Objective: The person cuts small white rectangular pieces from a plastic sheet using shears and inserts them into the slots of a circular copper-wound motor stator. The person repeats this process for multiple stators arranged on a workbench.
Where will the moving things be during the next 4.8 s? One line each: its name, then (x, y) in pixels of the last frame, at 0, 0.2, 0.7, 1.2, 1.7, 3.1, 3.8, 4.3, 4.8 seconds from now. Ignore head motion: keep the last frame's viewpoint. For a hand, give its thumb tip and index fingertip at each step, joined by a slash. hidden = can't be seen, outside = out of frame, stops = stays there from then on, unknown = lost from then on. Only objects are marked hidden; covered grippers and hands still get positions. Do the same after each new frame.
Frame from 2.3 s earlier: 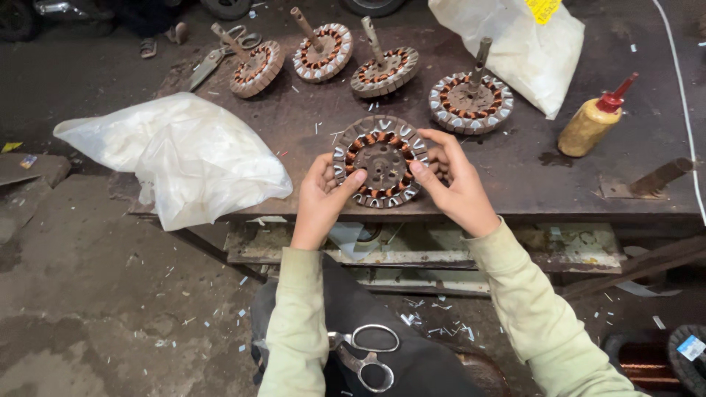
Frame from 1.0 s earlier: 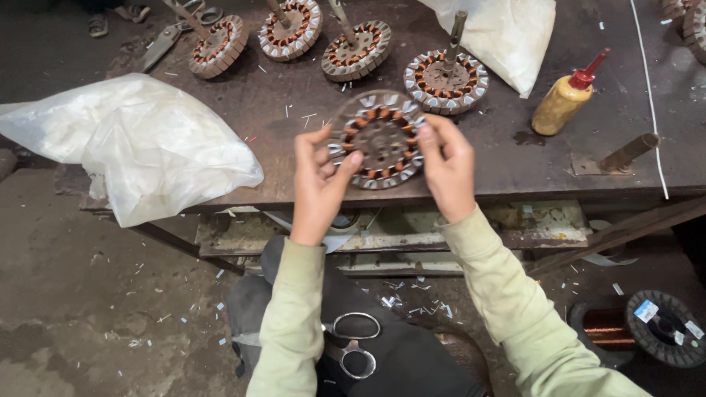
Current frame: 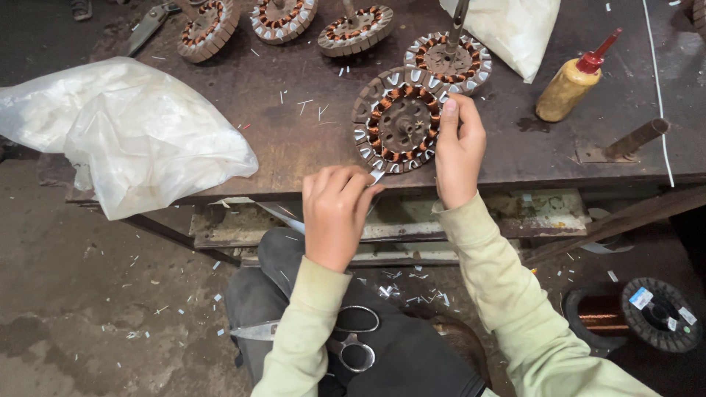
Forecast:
copper-wound motor stator: (402, 121) (402, 121) (396, 121) (385, 123) (398, 120) (393, 121) (439, 128) stops
plastic bag with yellow label: (512, 24) (512, 24) (512, 24) (512, 24) (512, 24) (512, 24) outside outside (530, 2)
small white plastic rectangle: (376, 175) (383, 177) (385, 175) (401, 178) stops
left hand: (379, 187)/(369, 183) (370, 190)/(374, 178) (381, 183)/(371, 180) (368, 174)/(330, 139) (384, 183)/(337, 135) (381, 184)/(322, 137) outside outside (537, 5)/outside
right hand: (450, 102)/(435, 100) (451, 102)/(438, 100) (446, 101)/(432, 98) (430, 104)/(421, 105) (435, 106)/(429, 109) (441, 102)/(442, 89) (513, 119)/(532, 111) (510, 123)/(534, 106) (514, 122)/(543, 100)

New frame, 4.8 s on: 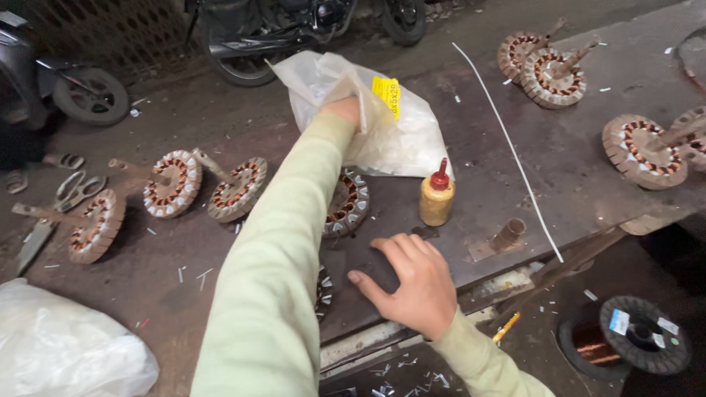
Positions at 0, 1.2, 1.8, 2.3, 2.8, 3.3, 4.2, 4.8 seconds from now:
plastic bag with yellow label: (375, 116) (331, 120) (294, 139) (264, 171) stops
bunch of small white plastic pieces: hidden hidden hidden (117, 286) (157, 353) (149, 362) stops
left hand: (381, 118)/(374, 107) (305, 100)/(299, 92) (240, 136)/(233, 125) (166, 267)/(159, 251) (180, 328)/(170, 313) (247, 262)/(248, 245) outside outside
right hand: (355, 276)/(376, 245) (353, 278)/(371, 257) (350, 281)/(367, 266) (347, 287)/(365, 271) (339, 308)/(347, 304) outside outside outside

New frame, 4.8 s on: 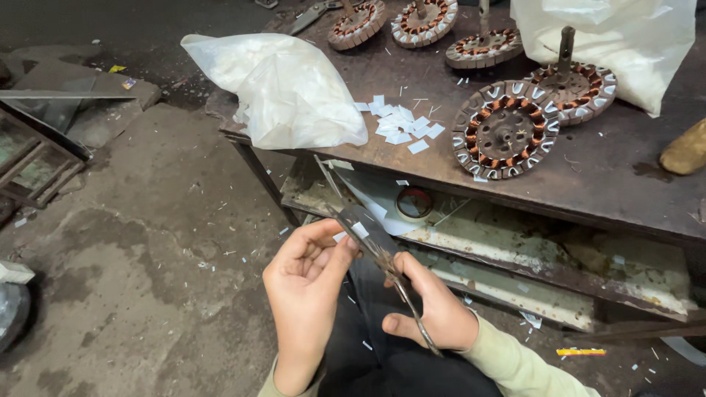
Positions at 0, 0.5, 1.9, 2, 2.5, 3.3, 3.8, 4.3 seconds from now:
large metal shears: (385, 262) (383, 272) (352, 316) (351, 323) (341, 324) (352, 312) (359, 309) (365, 313)
small white plastic rectangle: (351, 233) (340, 237) (233, 225) (233, 224) (258, 230) (277, 238) (261, 228) (364, 249)
left hand: (346, 241)/(344, 221) (339, 246)/(334, 231) (244, 229)/(232, 211) (244, 230)/(236, 213) (244, 233)/(246, 217) (270, 241)/(263, 223) (252, 230)/(242, 215) (356, 259)/(355, 248)
right hand: (383, 328)/(385, 275) (396, 316)/(399, 299) (376, 372)/(371, 361) (372, 378)/(373, 368) (378, 370)/(371, 365) (374, 363)/(384, 351) (390, 343)/(404, 312) (390, 327)/(384, 302)

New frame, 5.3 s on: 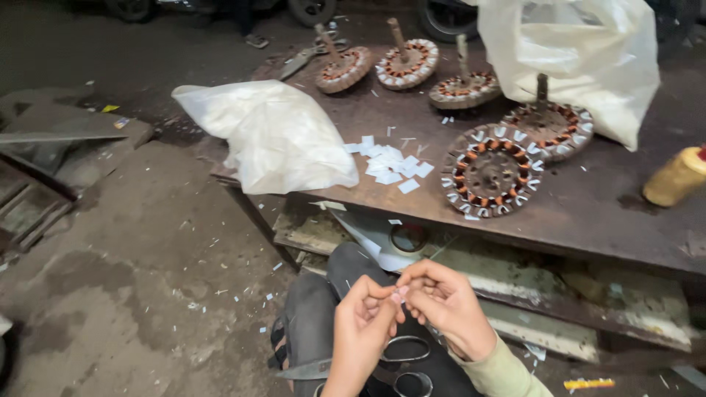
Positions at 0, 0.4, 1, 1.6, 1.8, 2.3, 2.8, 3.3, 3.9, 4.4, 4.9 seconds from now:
copper-wound motor stator: (492, 171) (492, 171) (481, 171) (476, 179) (483, 177) (478, 169) (483, 168) (483, 171) (518, 196) (527, 203) (527, 199)
small white plastic rectangle: (399, 293) (409, 291) (456, 147) (455, 148) (455, 148) (454, 149) (456, 149) (465, 152) (519, 191) (528, 203) (529, 196)
left hand: (395, 300)/(392, 300) (402, 286)/(390, 283) (444, 168)/(445, 145) (450, 178)/(447, 151) (452, 179)/(449, 151) (459, 161)/(447, 148) (459, 159)/(452, 147) (463, 163)/(460, 148) (512, 204)/(505, 177) (522, 216)/(515, 188) (520, 211)/(518, 185)
right hand: (406, 296)/(399, 286) (410, 304)/(410, 286) (456, 152)/(461, 140) (455, 147)/(464, 140) (454, 153)/(469, 138) (469, 151)/(459, 125) (464, 148)/(466, 125) (474, 150)/(470, 124) (527, 208)/(537, 181) (527, 221)/(546, 197) (536, 216)/(550, 191)

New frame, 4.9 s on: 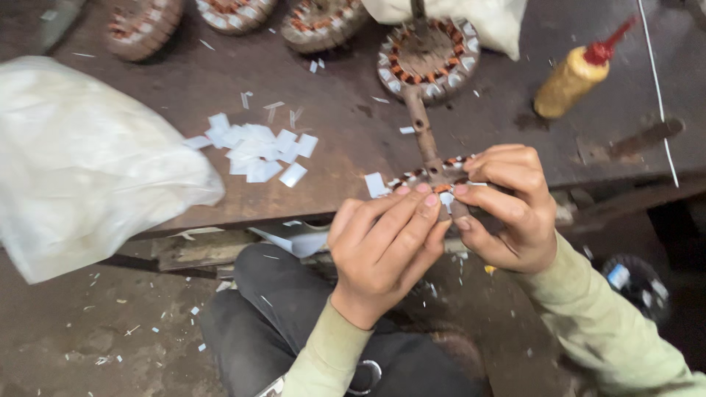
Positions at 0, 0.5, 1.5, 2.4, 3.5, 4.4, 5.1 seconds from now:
copper-wound motor stator: (441, 187) (391, 155) stops
large metal shears: (359, 377) (341, 375) (304, 371) (340, 317) (314, 341) (295, 366) outside
small white plastic rectangle: (446, 200) (369, 130) hidden hidden hidden hidden hidden
small white plastic rectangle: hidden hidden hidden outside (252, 367) (215, 374) (307, 320)
left hand: (439, 222)/(432, 200) (369, 149)/(356, 126) (283, 180)/(274, 176) outside (241, 391)/(226, 365) (212, 394)/(202, 373) (303, 335)/(302, 320)
right hand: (456, 214)/(468, 189) (384, 132)/(371, 101) (357, 366)/(331, 352) (353, 360)/(365, 352) (339, 380)/(351, 366) (332, 358)/(336, 337) (327, 323)/(310, 305)

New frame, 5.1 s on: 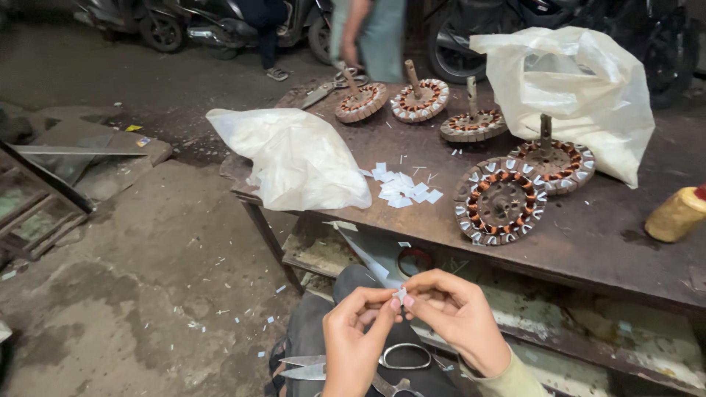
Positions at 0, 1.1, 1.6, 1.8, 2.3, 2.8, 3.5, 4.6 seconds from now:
copper-wound motor stator: (500, 202) (493, 194) (508, 196) (523, 205) (547, 210) (554, 228) (553, 235) (550, 235)
small white plastic rectangle: (400, 294) (462, 182) (493, 193) (507, 197) (543, 209) (561, 218) (558, 233) (553, 231)
left hand: (395, 302)/(397, 292) (459, 206)/(452, 182) (481, 204)/(479, 174) (499, 204)/(507, 177) (542, 224)/(529, 190) (552, 235)/(552, 206) (549, 246)/(544, 219) (541, 241)/(548, 215)
right hand: (414, 304)/(405, 287) (466, 190)/(472, 180) (490, 189)/(491, 178) (513, 201)/(522, 190) (565, 215)/(564, 182) (573, 240)/(578, 214) (565, 254)/(572, 232) (559, 250)/(572, 228)

